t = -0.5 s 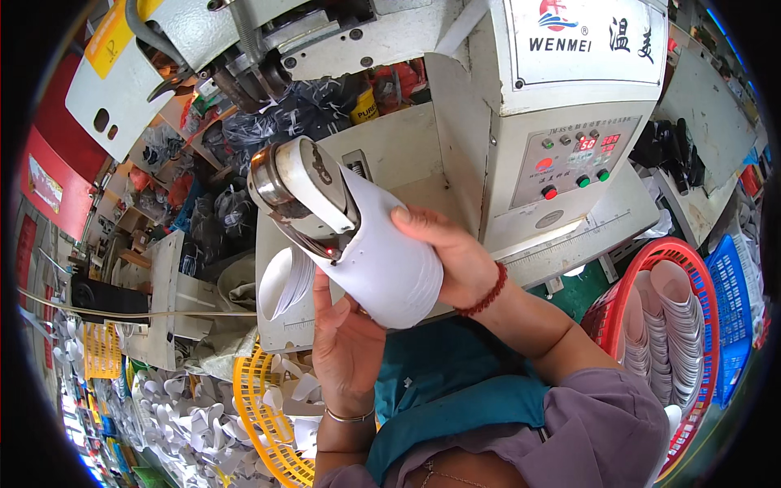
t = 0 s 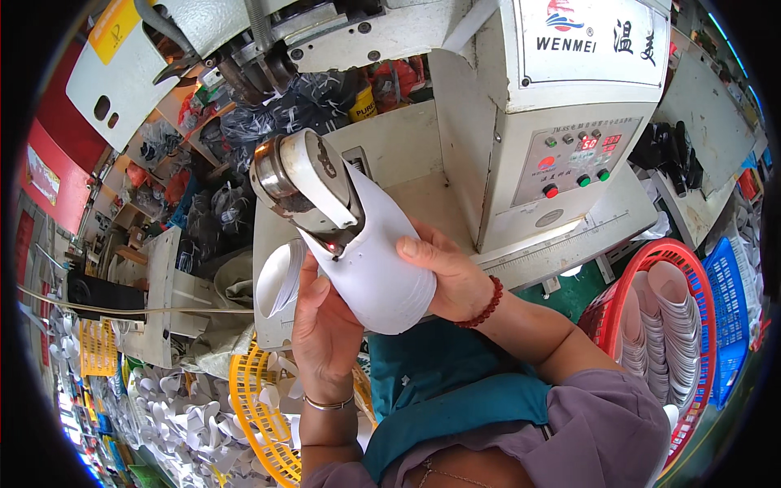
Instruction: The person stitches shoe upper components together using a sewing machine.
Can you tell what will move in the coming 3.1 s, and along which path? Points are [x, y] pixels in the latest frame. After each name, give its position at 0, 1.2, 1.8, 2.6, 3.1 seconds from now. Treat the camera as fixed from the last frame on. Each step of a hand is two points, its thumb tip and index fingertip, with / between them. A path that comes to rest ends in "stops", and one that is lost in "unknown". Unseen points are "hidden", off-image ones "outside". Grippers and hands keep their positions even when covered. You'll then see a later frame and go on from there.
white shoe upper: [378, 262] [358, 244] [329, 210] [231, 298] [260, 278]
left hand: [320, 278]/[324, 239] [300, 276]/[308, 225] [271, 265]/[293, 213] [231, 310]/[224, 305] [282, 290]/[273, 272]
right hand: [402, 242]/[368, 221] [380, 240]/[356, 200] [363, 240]/[333, 161] [400, 296]/[386, 294] [422, 272]/[411, 272]

